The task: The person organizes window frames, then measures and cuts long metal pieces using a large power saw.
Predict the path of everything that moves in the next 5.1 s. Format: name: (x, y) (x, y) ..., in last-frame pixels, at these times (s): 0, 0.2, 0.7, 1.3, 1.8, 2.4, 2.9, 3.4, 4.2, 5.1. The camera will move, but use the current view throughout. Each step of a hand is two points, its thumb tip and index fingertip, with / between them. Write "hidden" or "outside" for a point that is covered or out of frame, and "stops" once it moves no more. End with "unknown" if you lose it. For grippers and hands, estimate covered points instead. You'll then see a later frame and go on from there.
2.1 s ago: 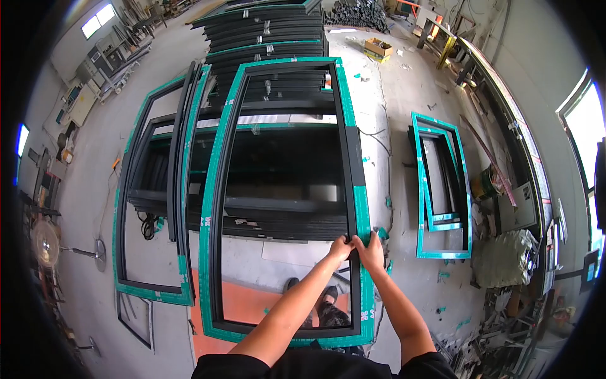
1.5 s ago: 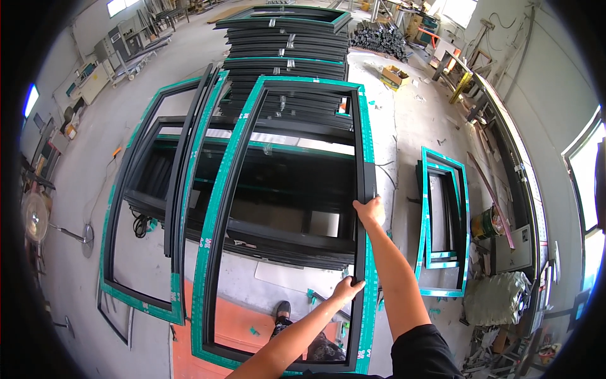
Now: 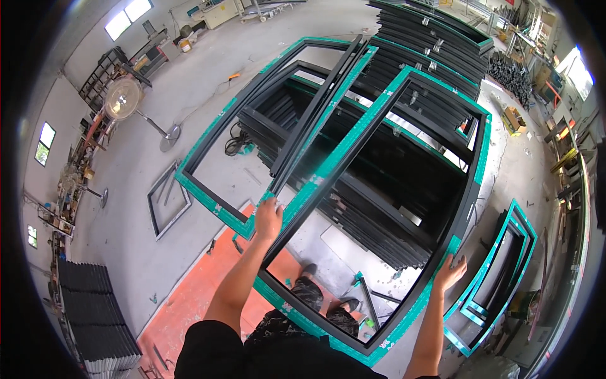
long black trim strip: (320, 116) (319, 114) (341, 133) (295, 158) (413, 203) (367, 163) (359, 168) (352, 179) (353, 179) (361, 190)
left hand: (282, 208)/(274, 202) (280, 192)/(271, 188) (294, 242)/(289, 239) (263, 148)/(275, 133) (295, 229)/(298, 214) (282, 269)/(276, 259) (290, 278)/(287, 265) (285, 269)/(278, 252) (259, 259)/(258, 252) (262, 260)/(262, 252)
right hand: (452, 257)/(464, 255) (429, 271)/(443, 263) (307, 187)/(308, 195) (378, 303)/(387, 297) (334, 245)/(346, 237) (310, 212)/(313, 219) (327, 201)/(327, 208) (324, 203)/(336, 204) (325, 196)/(330, 206) (340, 202)/(338, 213)

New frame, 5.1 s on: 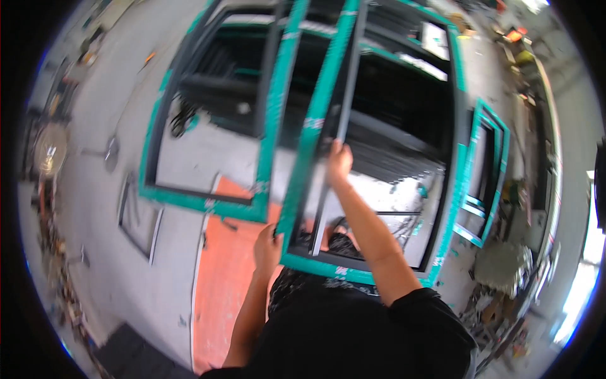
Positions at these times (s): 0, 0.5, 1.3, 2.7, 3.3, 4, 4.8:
long black trim strip: (345, 118) (451, 164) (459, 164) (460, 154) stops
long black trim strip: (268, 62) (268, 62) (267, 46) (302, 80) (341, 78) (394, 107) (283, 127)
long black trim strip: hidden hidden hidden (302, 82) (287, 90) (277, 73) (280, 77)
left hand: (280, 234)/(275, 226) (250, 182)/(243, 175) (262, 126)/(251, 126) (305, 176)/(309, 185) (301, 157)/(290, 162) (273, 158)/(262, 152) (274, 116)/(287, 96)
right hand: (334, 139)/(334, 151) (433, 228)/(440, 230) (440, 236)/(451, 235) (313, 178)/(322, 189) (342, 199)/(351, 203) (369, 191)/(377, 198) (411, 232)/(426, 233)

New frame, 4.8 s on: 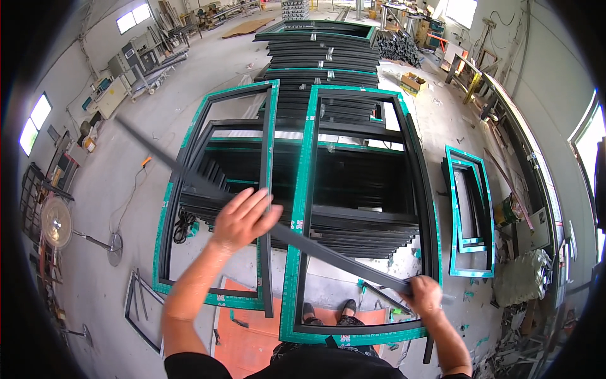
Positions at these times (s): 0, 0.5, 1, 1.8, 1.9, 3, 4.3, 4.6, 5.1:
long black trim strip: (275, 230) (369, 235) (334, 190) (324, 192) (323, 193) (315, 210) (307, 220) stops
left hand: (266, 223)/(272, 208) (299, 285)/(285, 279) (313, 316)/(295, 310) (327, 305)/(314, 301) (326, 305)/(314, 301) (278, 317)/(276, 310) (306, 322)/(280, 311) (306, 320)/(281, 312) (308, 322)/(285, 315)
right hand: (401, 290)/(415, 287) (363, 269)/(375, 248) (312, 234)/(318, 230) (313, 232)/(318, 230) (313, 231)/(318, 230) (308, 229)/(320, 227) (309, 238)/(308, 242) (308, 238)/(308, 242) (305, 242)/(308, 243)

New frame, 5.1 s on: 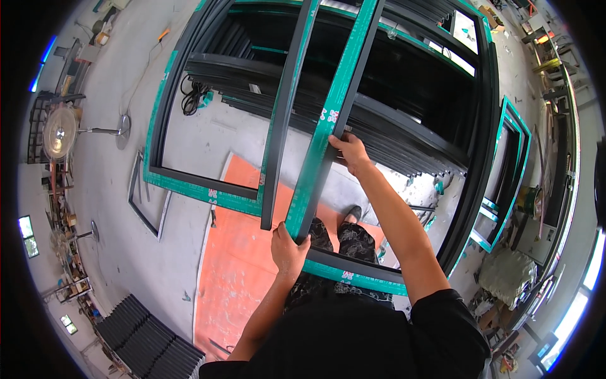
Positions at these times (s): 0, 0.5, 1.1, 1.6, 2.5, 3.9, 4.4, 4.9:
long black trim strip: (490, 147) (490, 147) (490, 147) (490, 147) (472, 150) (442, 131) (416, 102) (414, 113)
long black trim strip: (345, 114) (355, 85) (361, 55) (359, 53) (361, 86) stops
long black trim strip: (283, 104) (283, 104) (283, 104) (283, 104) (283, 104) (283, 104) (283, 104) (287, 37)
long black trim strip: hidden hidden hidden hidden (473, 148) (414, 114) (413, 101) (409, 112)
left hand: (308, 237)/(284, 223) (327, 169)/(306, 155) (338, 185)/(313, 168) (328, 180)/(302, 161) (416, 206)/(416, 194) (397, 186)/(389, 195) (355, 165)/(348, 153) (269, 129)/(260, 131)
right hand: (329, 137)/(332, 138) (327, 132)/(334, 136) (358, 30)/(387, 34) (357, 74)/(371, 66) (444, 232)/(463, 228) (422, 182)/(424, 191) (411, 150)/(413, 157) (353, 198)/(357, 192)

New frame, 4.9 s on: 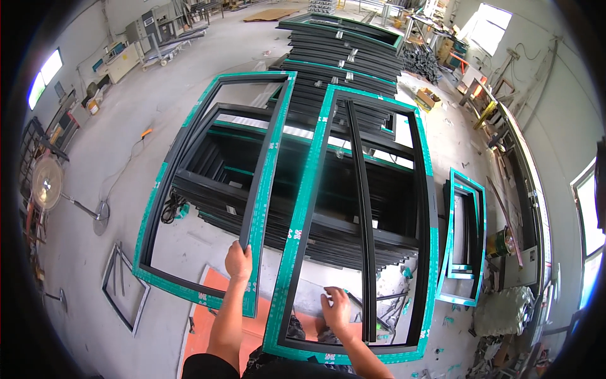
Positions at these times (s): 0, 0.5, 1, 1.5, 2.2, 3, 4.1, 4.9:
long black trim strip: (261, 175) (383, 204) (421, 291) (457, 259) (417, 230) (418, 238) (409, 258) (418, 257)
left hand: (248, 246)/(240, 248) (286, 278)/(275, 269) (382, 259)/(389, 238) (394, 303)/(377, 296) (409, 273)/(410, 284) (409, 279)/(408, 287) (407, 282)/(404, 285) (417, 286)/(413, 288)
right hand: (324, 296)/(326, 291) (402, 265)/(409, 244) (459, 336)/(465, 329) (506, 290)/(516, 282) (402, 322)/(399, 328) (400, 319)/(400, 325) (413, 328)/(419, 326) (404, 336)/(430, 323)

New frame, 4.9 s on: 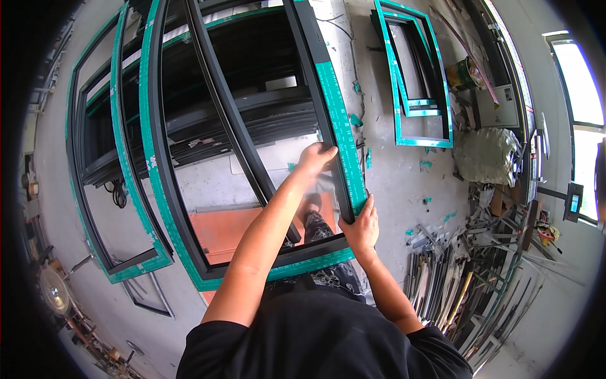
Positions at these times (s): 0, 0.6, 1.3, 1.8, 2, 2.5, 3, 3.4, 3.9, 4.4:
long black trim strip: (320, 109) (318, 108) (296, 85) (292, 77) (290, 80) (291, 67) (295, 59) (296, 46) (289, 24) (297, 54)
left hand: (336, 147)/(336, 150) (336, 148)/(330, 152) (327, 148)/(303, 152) (325, 157)/(305, 158) (331, 168)/(309, 169) (338, 172)/(310, 173) (316, 77)/(295, 79) (325, 88)/(297, 84) (318, 82)/(298, 84) (327, 89)/(304, 96)
right hand: (345, 217)/(375, 194) (343, 222)/(369, 199) (378, 221)/(379, 212) (376, 168)/(373, 163) (373, 141)/(368, 133) (318, 51)/(286, 42) (310, 47)/(289, 44) (310, 48)/(291, 49) outside outside

